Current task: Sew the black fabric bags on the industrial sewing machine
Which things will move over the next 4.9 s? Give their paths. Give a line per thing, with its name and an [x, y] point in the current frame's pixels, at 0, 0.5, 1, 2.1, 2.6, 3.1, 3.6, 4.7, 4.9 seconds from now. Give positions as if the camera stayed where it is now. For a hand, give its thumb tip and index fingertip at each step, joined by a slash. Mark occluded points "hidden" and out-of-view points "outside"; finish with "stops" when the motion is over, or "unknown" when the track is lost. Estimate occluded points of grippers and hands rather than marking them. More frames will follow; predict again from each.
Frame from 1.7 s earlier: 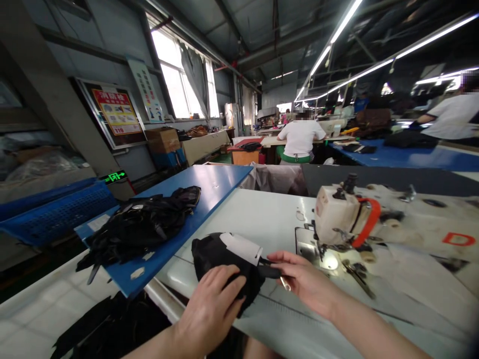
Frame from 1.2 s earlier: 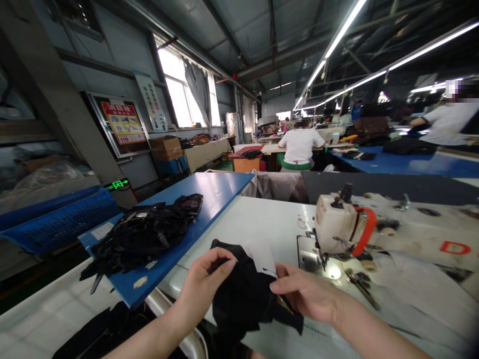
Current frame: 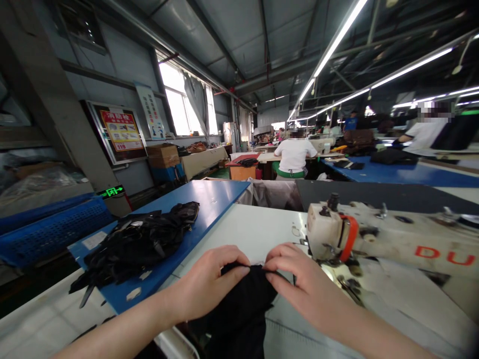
black fabric bag with grey panel: [238, 307] [226, 295] [227, 217] [239, 256] [246, 258] [248, 264] [254, 266] [256, 259] [260, 259]
left hand: [247, 270]/[251, 278] [244, 265]/[247, 261] [248, 250]/[247, 254] [264, 256]/[268, 254] [275, 270]/[279, 267] [286, 289]/[289, 287] [292, 288]/[296, 287] [276, 283]/[290, 280] [286, 292]/[296, 292]
right hand: [269, 274]/[265, 281] [262, 254]/[256, 258] [263, 246]/[253, 244] [254, 268]/[246, 258] [285, 266]/[283, 270] [286, 270]/[292, 272] [304, 276]/[301, 276] [301, 277]/[294, 277] [307, 284]/[295, 283]

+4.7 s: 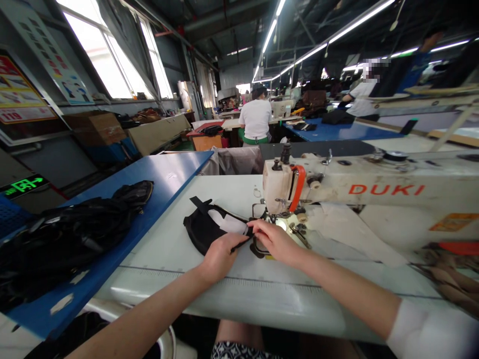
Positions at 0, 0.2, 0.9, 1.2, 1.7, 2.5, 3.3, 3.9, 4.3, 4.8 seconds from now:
black fabric bag with grey panel: [214, 228] [218, 227] [220, 244] [221, 242] [229, 233] [239, 240] [231, 236] stops
left hand: [236, 245]/[249, 239] [244, 251]/[254, 248] [275, 257]/[272, 248] [263, 239]/[271, 242] [268, 234]/[275, 231] [243, 228]/[244, 226] [261, 224]/[266, 221] [259, 231]/[273, 228] [272, 235]/[274, 236] [270, 227]/[273, 229]
right hand: [258, 234]/[251, 236] [263, 239]/[253, 241] [277, 246]/[269, 245] [279, 259]/[266, 258] [284, 251]/[274, 248] [284, 250]/[277, 252] [288, 251]/[274, 249] [287, 253]/[274, 250] [286, 254]/[277, 255] [288, 258]/[276, 255]

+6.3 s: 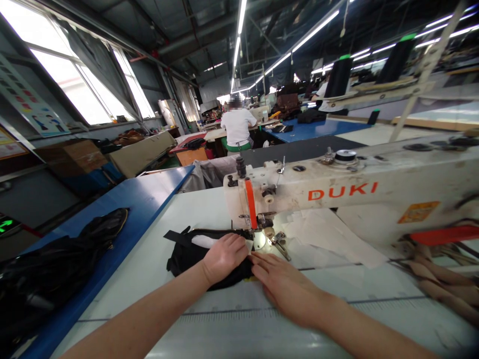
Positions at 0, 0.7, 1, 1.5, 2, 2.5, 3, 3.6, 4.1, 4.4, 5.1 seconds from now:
left hand: [248, 252]/[244, 254] [252, 256]/[247, 257] [253, 256]/[251, 257] [249, 257]/[248, 258] [247, 260]/[251, 256] [247, 255]/[254, 246] [249, 253]/[255, 245] [247, 252]/[254, 255] [246, 256]/[255, 255] [241, 260]/[253, 253] [243, 253]/[254, 246]
right hand: [265, 282]/[249, 272] [263, 289]/[248, 278] [262, 294]/[247, 283] [266, 262]/[258, 266] [262, 259]/[255, 256] [263, 254]/[256, 251] [264, 254]/[257, 251] [265, 270]/[255, 271] [266, 259]/[255, 260] [264, 261]/[255, 260] [264, 256]/[256, 255]

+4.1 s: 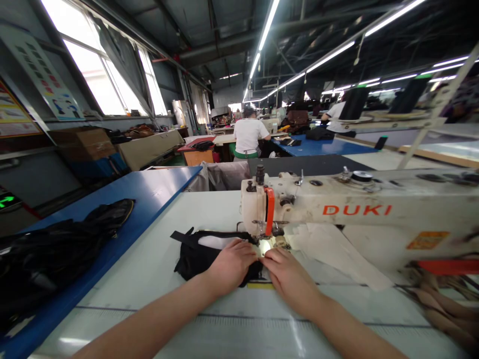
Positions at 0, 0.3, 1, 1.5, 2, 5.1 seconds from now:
black fabric bag with grey panel: [211, 256] [212, 256] [213, 253] [213, 251] [203, 263] outside
left hand: [252, 262]/[261, 262] [246, 266]/[259, 260] [249, 259]/[260, 253] [250, 251]/[258, 247] [239, 270]/[252, 263] outside
right hand: [271, 268]/[260, 267] [269, 269]/[260, 267] [270, 265]/[261, 263] [270, 264]/[263, 263] [268, 274]/[257, 274] outside

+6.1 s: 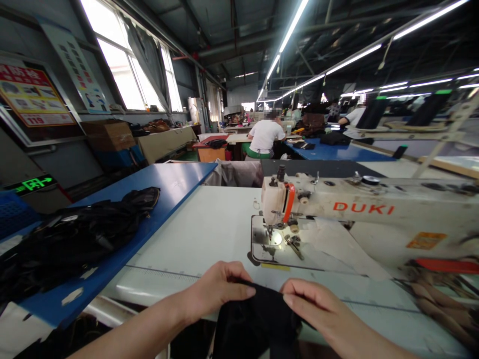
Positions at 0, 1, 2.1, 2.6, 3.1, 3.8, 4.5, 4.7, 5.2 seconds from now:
black fabric bag with grey panel: [256, 321] [231, 263] [239, 253] [243, 245] [244, 243] [230, 237] [235, 236] stops
left hand: [261, 296]/[255, 294] [260, 242]/[261, 244] [265, 237]/[269, 235] [269, 230]/[272, 226] [263, 224]/[266, 220] [256, 237]/[254, 244] [270, 248]/[266, 251] [272, 248]/[269, 252] [266, 243]/[272, 245]
right hand: [283, 296]/[290, 316] [264, 267]/[262, 275] [276, 265]/[269, 262] [276, 256]/[272, 256] [278, 255]/[269, 253] [281, 262]/[271, 260] [280, 263]/[272, 263] [280, 263]/[271, 260] [289, 258]/[278, 255]

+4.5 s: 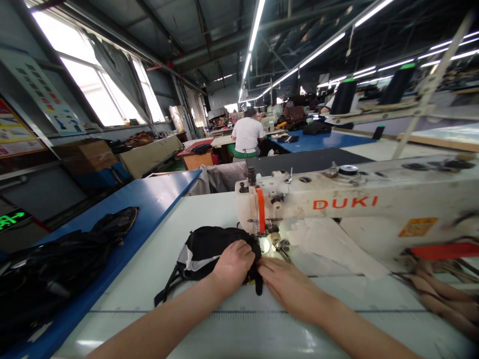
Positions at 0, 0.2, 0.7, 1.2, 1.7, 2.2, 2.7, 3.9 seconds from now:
left hand: [255, 260]/[251, 264] [257, 261]/[255, 264] [250, 255]/[257, 256] [257, 258]/[262, 256] [259, 261]/[262, 258] [253, 263]/[261, 259] [250, 258]/[260, 251] [250, 256]/[259, 252]
right hand: [266, 278]/[258, 279] [266, 278]/[256, 276] [275, 270]/[264, 269] [273, 271]/[261, 271] [273, 272]/[262, 272] [269, 260]/[260, 260] [268, 256]/[259, 253] [270, 262]/[260, 261]

